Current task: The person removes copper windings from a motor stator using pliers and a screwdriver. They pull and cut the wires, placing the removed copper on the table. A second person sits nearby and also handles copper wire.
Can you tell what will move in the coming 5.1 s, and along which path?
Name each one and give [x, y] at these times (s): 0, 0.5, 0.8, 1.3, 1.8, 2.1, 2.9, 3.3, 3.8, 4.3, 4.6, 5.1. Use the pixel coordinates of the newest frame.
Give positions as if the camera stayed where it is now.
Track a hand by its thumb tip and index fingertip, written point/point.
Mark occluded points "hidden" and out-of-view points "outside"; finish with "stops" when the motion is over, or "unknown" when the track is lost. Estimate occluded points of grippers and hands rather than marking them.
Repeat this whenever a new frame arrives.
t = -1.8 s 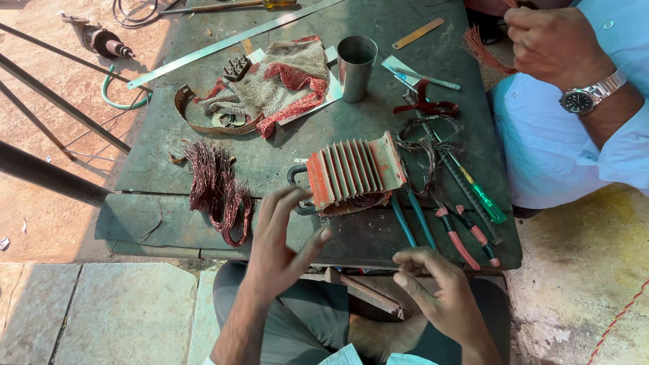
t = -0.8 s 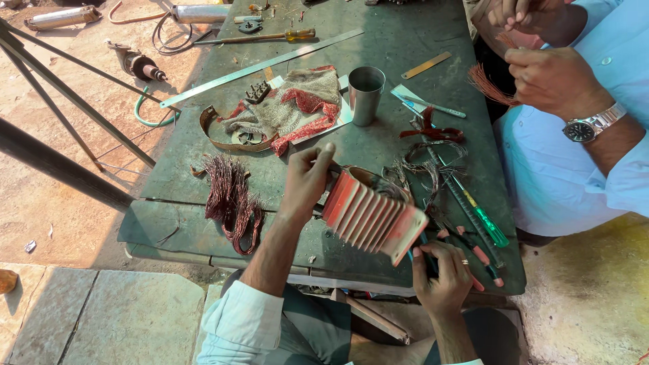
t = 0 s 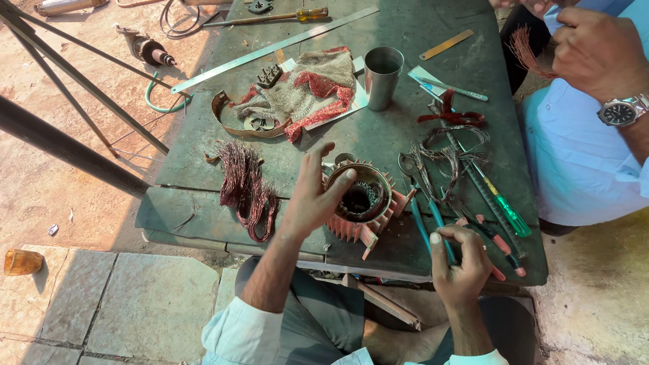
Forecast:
red finned motor stator: [360, 204] [361, 220] [361, 224] [359, 225] [359, 224] [359, 224] [358, 225] [357, 224] [355, 223] stops
left hand: [349, 171]/[331, 146] [381, 206]/[373, 172] [369, 253]/[380, 179] [367, 247]/[372, 188] [363, 231]/[364, 186] [365, 232]/[367, 188] [366, 219]/[368, 179] [370, 219]/[367, 188] [363, 227]/[369, 190] [356, 229]/[364, 194] [343, 229]/[356, 194] [335, 233]/[354, 192]
right hand: [434, 233]/[441, 230] [399, 246]/[397, 231] [390, 261]/[388, 252] [394, 262]/[392, 253] [391, 261]/[392, 252] [391, 260]/[391, 253] [391, 261]/[391, 254] [390, 262]/[390, 256] [389, 262]/[388, 254] [380, 263]/[386, 240] [353, 249]/[376, 222] [353, 250]/[366, 224]

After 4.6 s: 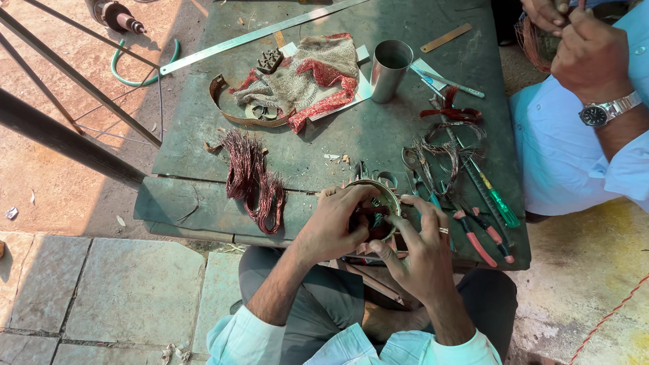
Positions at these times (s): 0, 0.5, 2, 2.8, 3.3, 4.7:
red finned motor stator: [369, 215] [374, 216] [366, 215] [368, 230] [358, 223] [358, 223]
teal-handled cutting pliers: [422, 190] [422, 190] [422, 190] [459, 214] [470, 260] [413, 248]
left hand: [363, 227]/[377, 192] [356, 231]/[375, 192] [364, 217]/[360, 199] [371, 229]/[369, 208] [444, 291]/[446, 275] [416, 273]/[430, 275]
right hand: [372, 246]/[392, 219] [373, 247]/[383, 221] [435, 229]/[445, 218] [456, 267]/[469, 275] [508, 291]/[523, 258] [434, 269]/[426, 235]

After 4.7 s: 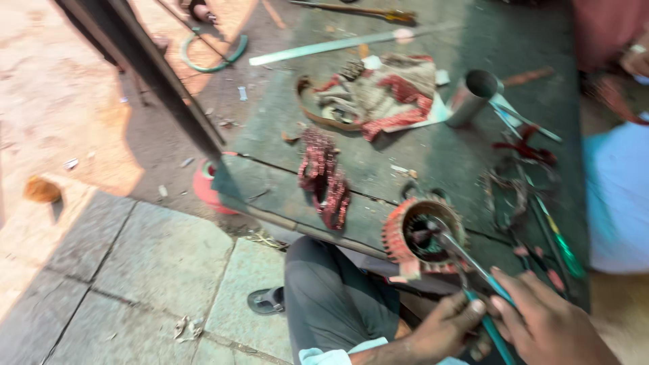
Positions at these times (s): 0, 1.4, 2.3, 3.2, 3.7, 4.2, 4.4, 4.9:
red finned motor stator: [425, 236] [425, 236] [446, 245] [451, 241] stops
teal-handled cutting pliers: [474, 279] [488, 291] [481, 284] [482, 282] [491, 278] [492, 283] [488, 283] [488, 290]
left hand: [480, 304]/[492, 310] [524, 320]/[522, 324] [453, 244]/[447, 245] [453, 239]/[452, 236] [485, 319]/[468, 319] [512, 360]/[514, 333] [515, 364]/[512, 340] [517, 357]/[485, 355]
right hand: [503, 304]/[500, 269] [521, 342]/[510, 335] [472, 344]/[490, 349] [479, 318]/[490, 336] [508, 324]/[498, 318] [522, 359]/[494, 327] [526, 361]/[494, 332] [509, 353]/[521, 325]

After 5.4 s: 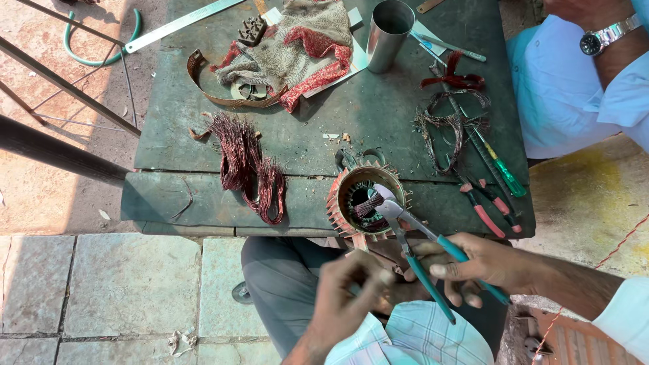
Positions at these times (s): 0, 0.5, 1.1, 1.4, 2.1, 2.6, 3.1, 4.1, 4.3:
red finned motor stator: [367, 205] [371, 205] [376, 199] [375, 197] [359, 200] [359, 200] [359, 200] [369, 195] [372, 192]
teal-handled cutting pliers: [421, 241] [415, 242] [410, 252] [407, 248] [402, 248] [401, 249] [405, 245] [413, 245] [414, 249]
left hand: [389, 277]/[379, 279] [362, 160]/[354, 139] [369, 155]/[362, 146] [368, 153]/[361, 142] [414, 318]/[418, 273] [407, 307]/[435, 301] [424, 309]/[417, 305] [367, 159]/[362, 140] [365, 156]/[360, 142]
right hand: [429, 268]/[410, 265] [430, 273]/[421, 274] [425, 280]/[413, 284] [410, 270]/[407, 271] [429, 326]/[416, 258] [414, 313]/[411, 271] [413, 311]/[411, 266] [419, 274]/[412, 279] [422, 278]/[408, 274]

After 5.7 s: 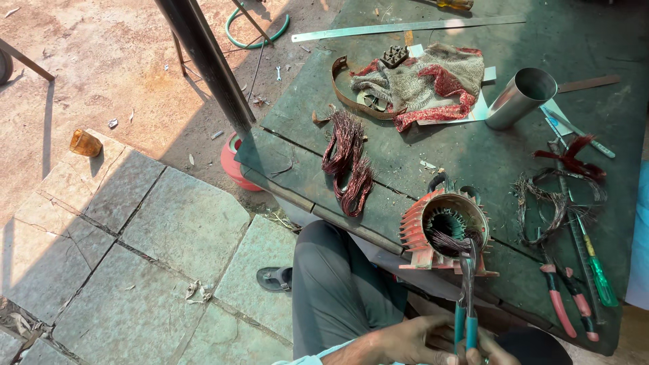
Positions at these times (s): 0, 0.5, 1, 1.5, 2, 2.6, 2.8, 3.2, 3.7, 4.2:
left hand: [457, 362]/[462, 333] outside/[487, 347] outside/[486, 355] outside [465, 359]/[488, 348] outside/[484, 342] outside/[473, 348] [455, 342]/[463, 350] [460, 332]/[468, 334] [461, 260]/[448, 253]
right hand: [464, 346]/[462, 321] [474, 347]/[458, 321] [456, 360]/[458, 326] outside/[451, 325] [473, 363]/[464, 340] outside/[453, 329] outside/[454, 329] [468, 348]/[450, 330] [471, 330]/[458, 303] [472, 327]/[460, 328]

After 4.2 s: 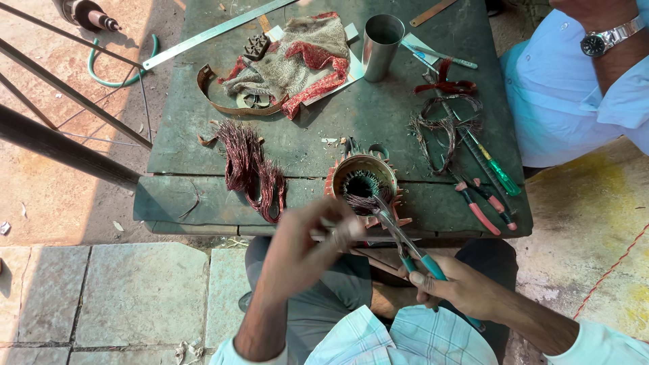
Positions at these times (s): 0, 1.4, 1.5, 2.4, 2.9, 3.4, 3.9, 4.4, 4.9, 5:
teal-handled cutting pliers: [408, 246] [401, 240] [400, 236] [397, 241] [388, 242] [407, 260] [452, 209] [437, 169] stops
left hand: [357, 231]/[351, 226] [373, 154]/[365, 141] [374, 153]/[365, 140] [409, 318]/[405, 267] [407, 313]/[388, 298] [397, 305]/[371, 289] [390, 238]/[375, 215] [350, 187]/[346, 180] stops
right hand: [411, 272]/[408, 275] [397, 257]/[394, 257] [392, 251]/[390, 253] [405, 305]/[401, 257] [394, 311]/[396, 275] [434, 296]/[443, 299] [442, 230]/[445, 229] [373, 203]/[371, 151] [370, 173]/[377, 162] [373, 169]/[380, 160]

